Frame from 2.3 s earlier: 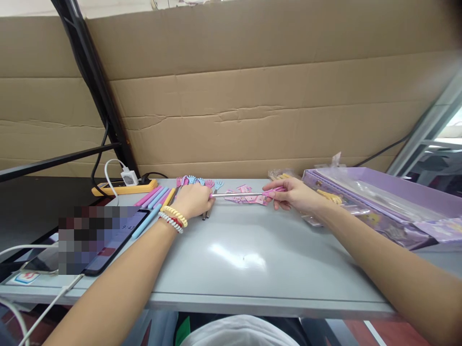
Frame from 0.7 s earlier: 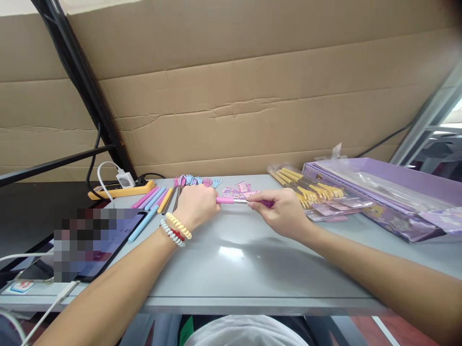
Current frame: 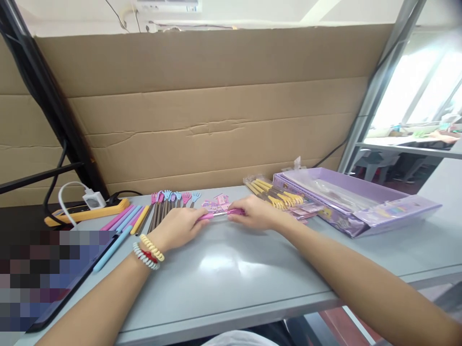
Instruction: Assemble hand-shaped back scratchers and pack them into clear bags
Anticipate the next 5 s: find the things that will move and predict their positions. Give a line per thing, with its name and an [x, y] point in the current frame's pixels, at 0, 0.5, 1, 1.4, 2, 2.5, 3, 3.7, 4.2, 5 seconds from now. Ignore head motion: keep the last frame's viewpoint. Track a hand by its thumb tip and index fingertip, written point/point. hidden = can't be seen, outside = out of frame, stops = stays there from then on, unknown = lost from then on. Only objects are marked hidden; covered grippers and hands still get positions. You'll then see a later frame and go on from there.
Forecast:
pink hand-shaped back scratcher: [217, 213] [212, 218] [212, 219] [180, 187] [198, 194] [258, 199] [240, 215] [236, 214] [237, 205] [237, 204]
clear plastic bag: hidden hidden [299, 175] [257, 178] [239, 222] [238, 237] [231, 237] [208, 213] [186, 198] [213, 203]
left hand: [207, 219]/[206, 220] [207, 222]/[200, 229] [207, 223]/[200, 230] [182, 192]/[180, 201] [199, 201]/[193, 212] [225, 230]/[228, 224] [224, 245]/[222, 231] [213, 216]/[212, 199] [183, 195]/[177, 180] [206, 202]/[196, 191]
right hand: [230, 216]/[231, 218] [254, 185]/[262, 192] [291, 180]/[299, 184] [262, 177]/[252, 174] [229, 218]/[214, 200] [238, 196]/[247, 195] [234, 236]/[238, 218] [228, 222]/[231, 220] [233, 218]/[226, 207] [222, 208]/[230, 215]

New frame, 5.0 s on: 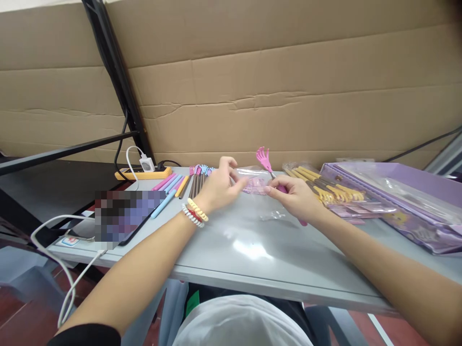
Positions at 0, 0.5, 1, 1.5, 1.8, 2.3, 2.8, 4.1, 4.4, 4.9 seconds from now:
pink hand-shaped back scratcher: [280, 186] [282, 185] [281, 182] [286, 176] [277, 181] [276, 182] [272, 195] [273, 188] [275, 185] [278, 183]
clear plastic bag: [254, 181] [260, 184] [261, 181] [263, 176] [258, 183] [234, 168] [226, 164] stops
left hand: [247, 178]/[238, 166] [170, 177]/[153, 182] [163, 186]/[140, 191] [271, 191]/[262, 183] [272, 203]/[267, 200] [244, 172]/[242, 180] [237, 165]/[234, 176] [235, 159]/[230, 170] [239, 160]/[232, 171] [238, 160]/[236, 167]
right hand: [264, 187]/[269, 196] [269, 187]/[274, 197] [269, 188]/[275, 197] [274, 180]/[277, 191] [268, 186]/[270, 196] [267, 193]/[268, 197] [264, 205]/[273, 210] [271, 189]/[266, 188] [272, 187]/[271, 186] [273, 185]/[275, 186]

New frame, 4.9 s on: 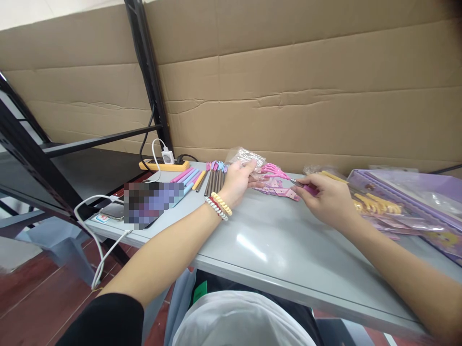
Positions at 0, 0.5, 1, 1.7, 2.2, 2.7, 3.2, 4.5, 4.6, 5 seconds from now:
pink hand-shaped back scratcher: [300, 185] [293, 191] [277, 183] [267, 182] [265, 182] [269, 178] [268, 180] [265, 186] [266, 189] [268, 193]
left hand: [260, 158]/[256, 165] [270, 168]/[270, 175] [256, 152]/[257, 163] [272, 167]/[274, 175] [264, 160]/[260, 170] [263, 155]/[260, 165] [265, 164]/[261, 175] [265, 169]/[257, 184] [268, 172]/[258, 187] [270, 174]/[263, 192]
right hand: [294, 186]/[297, 187] [288, 191]/[290, 193] [283, 196]/[281, 194] [278, 202]/[278, 207] [276, 203]/[283, 212] [283, 196]/[283, 200] [280, 202]/[285, 210] [284, 231]/[277, 184] [285, 236]/[280, 177] [285, 241]/[269, 191]

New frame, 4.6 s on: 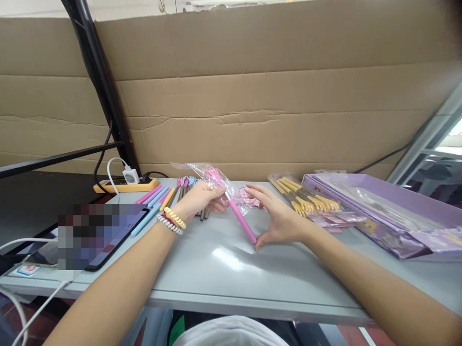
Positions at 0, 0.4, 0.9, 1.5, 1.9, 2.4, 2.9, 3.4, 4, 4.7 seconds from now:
pink hand-shaped back scratcher: [232, 204] [235, 208] [235, 201] [226, 189] [221, 183] [219, 183] [218, 182] [210, 179] [226, 186] [234, 191]
clear plastic bag: [210, 177] [214, 180] [225, 178] [211, 168] [210, 173] [211, 176] [212, 176] [210, 179] [221, 177] [228, 181]
left hand: [232, 188]/[226, 202] [234, 189]/[231, 206] [239, 193]/[236, 208] [229, 180]/[226, 184] [232, 182]/[227, 188] [235, 184]/[229, 190] [239, 188]/[238, 196] [223, 178]/[223, 187] [242, 194]/[237, 205] [252, 203]/[246, 214]
right hand: [255, 249]/[244, 190] [255, 254]/[236, 205] [249, 241]/[239, 217] [248, 223]/[255, 222] [254, 205]/[261, 213] [254, 200]/[274, 213] [252, 202]/[281, 213] [253, 219]/[254, 209] [252, 213]/[250, 219] [247, 227]/[240, 232]

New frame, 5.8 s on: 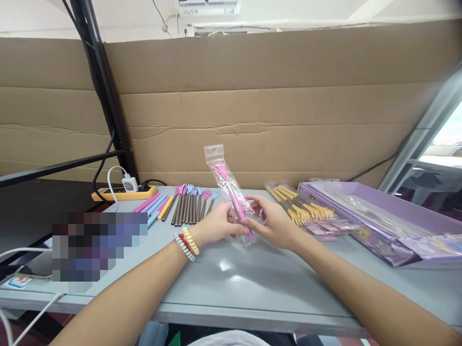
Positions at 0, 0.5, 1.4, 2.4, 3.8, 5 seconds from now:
pink hand-shaped back scratcher: [235, 200] [225, 193] [233, 200] [237, 204] stops
clear plastic bag: [230, 192] [220, 186] [227, 189] [228, 191] [230, 189] [231, 190]
left hand: [253, 233]/[252, 214] [250, 218]/[241, 212] [252, 227]/[250, 217] [258, 226]/[247, 221] [254, 230]/[250, 224] [257, 232]/[248, 229]
right hand: [244, 220]/[243, 201] [246, 223]/[251, 221] [241, 235]/[252, 236] [249, 231]/[259, 237] [245, 237]/[260, 239] [255, 237]/[262, 242]

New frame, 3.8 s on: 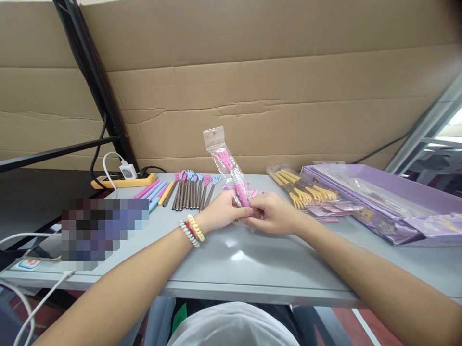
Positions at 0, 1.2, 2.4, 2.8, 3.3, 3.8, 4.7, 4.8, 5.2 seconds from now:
pink hand-shaped back scratcher: [238, 187] [239, 189] [240, 190] [241, 191] [242, 191] [244, 191] [232, 180] [233, 179] [229, 175]
clear plastic bag: [230, 173] [231, 173] [234, 172] [234, 173] [237, 171] [241, 170] [224, 165] [224, 163] [226, 168]
left hand: [255, 213]/[251, 207] [258, 215]/[248, 212] [253, 216]/[249, 213] [254, 217]/[248, 214] [252, 217]/[248, 216] [253, 218]/[249, 217] [254, 206]/[252, 201] [256, 214]/[254, 196] [246, 198]/[243, 191]
right hand: [245, 220]/[260, 221] [256, 220]/[262, 224] [253, 220]/[254, 228] [253, 221]/[255, 229] [250, 224]/[256, 230] [250, 225]/[261, 230] [244, 207]/[246, 182] [243, 206]/[246, 183] [259, 185]/[265, 189]

